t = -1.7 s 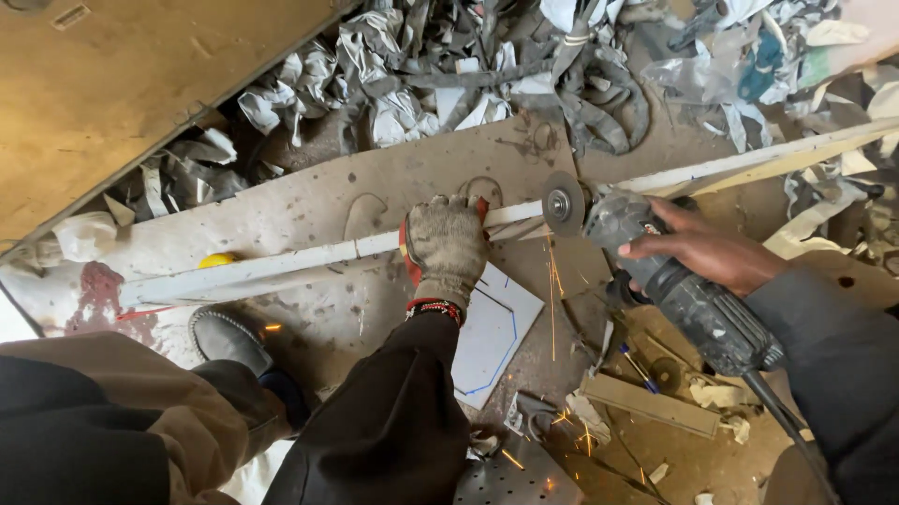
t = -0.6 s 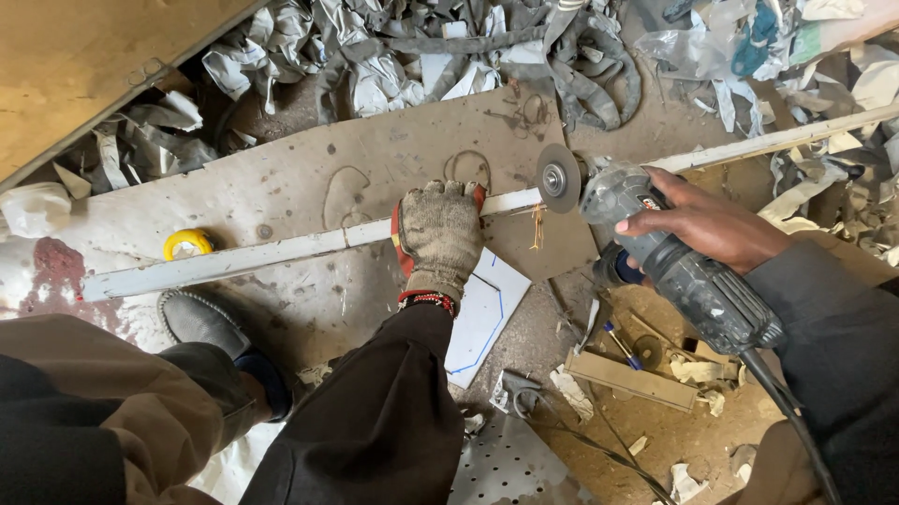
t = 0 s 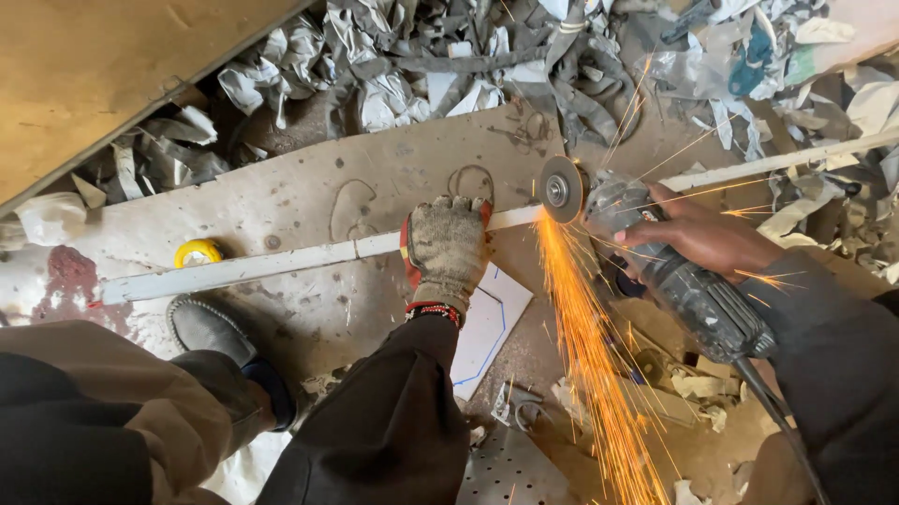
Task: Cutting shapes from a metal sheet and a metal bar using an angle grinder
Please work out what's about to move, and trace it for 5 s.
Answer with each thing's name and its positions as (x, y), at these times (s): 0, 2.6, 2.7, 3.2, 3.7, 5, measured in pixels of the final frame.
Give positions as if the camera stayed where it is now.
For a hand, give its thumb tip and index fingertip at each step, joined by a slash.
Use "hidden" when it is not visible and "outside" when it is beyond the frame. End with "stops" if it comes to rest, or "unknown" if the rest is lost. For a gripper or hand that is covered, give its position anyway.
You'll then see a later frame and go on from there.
angle grinder: (677, 269) (678, 259) (679, 258) (694, 262) (710, 255) (744, 279)
long white metal sheet: (500, 219) (505, 208) (506, 203) (455, 213) (432, 210) (474, 215)
left hand: (465, 243)/(476, 226) (477, 212)/(483, 210) (469, 217)/(474, 201) (407, 206)/(383, 197) (335, 208)/(327, 181) (473, 197)/(454, 206)
right hand: (619, 234)/(629, 174) (635, 221)/(665, 167) (638, 220)/(669, 163) (652, 217)/(677, 164) (671, 207)/(707, 153) (707, 225)/(742, 165)

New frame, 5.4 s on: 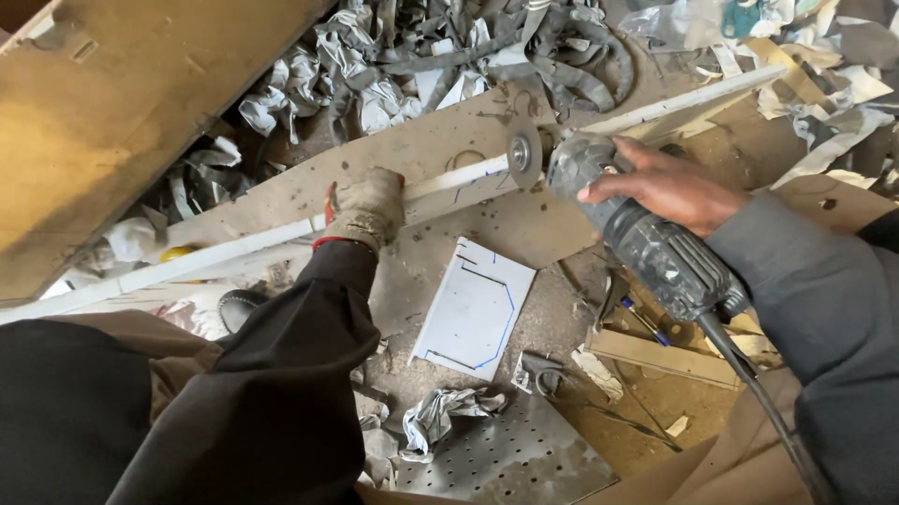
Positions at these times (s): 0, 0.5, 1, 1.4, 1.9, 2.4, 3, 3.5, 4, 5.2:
angle grinder: (641, 229) (621, 231) (628, 232) (631, 234) (626, 233) (620, 217) stops
long white metal sheet: (419, 199) (437, 188) (415, 204) (415, 206) (411, 209) (406, 214) (419, 215) stops
left hand: (390, 215)/(387, 204) (434, 199)/(433, 190) (442, 210)/(438, 207) (427, 215)/(444, 207) (431, 215)/(443, 207) (444, 221)/(448, 204) (439, 235)/(453, 209) (441, 224)/(455, 207) (444, 229)/(452, 199) (441, 213)/(453, 203)
right hand: (587, 197)/(606, 142) (571, 204)/(606, 150) (563, 214)/(599, 159) (574, 209)/(599, 151) (569, 204)/(600, 147) (564, 191)/(584, 145) (567, 190)/(581, 146) (565, 192)/(583, 141) (564, 191)/(599, 138) (565, 184)/(594, 125)

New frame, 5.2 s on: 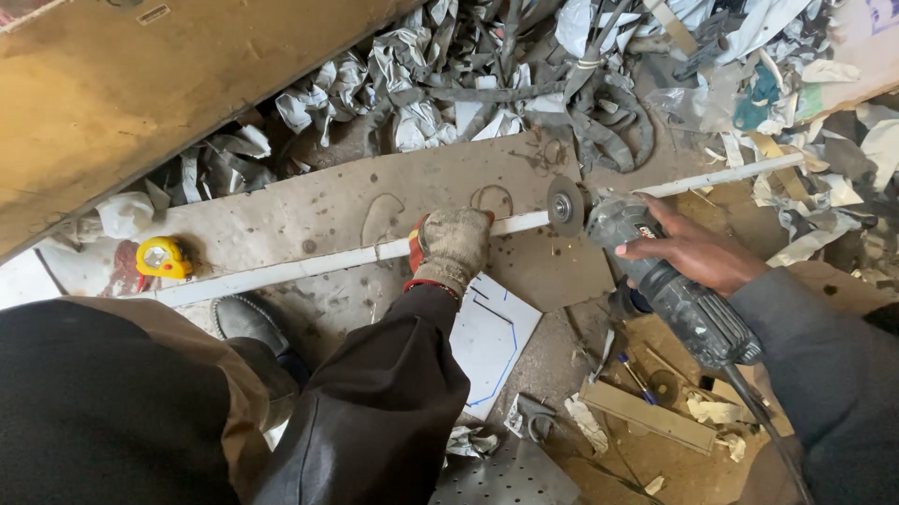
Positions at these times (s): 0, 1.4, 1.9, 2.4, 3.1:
left hand: (471, 247)/(482, 239) (470, 236)/(481, 230) (471, 238)/(487, 229) (471, 236)/(486, 229) (473, 225)/(487, 218)
right hand: (622, 248)/(646, 194) (630, 251)/(650, 191) (623, 253)/(642, 193) (621, 250)/(645, 195) (634, 234)/(662, 181)

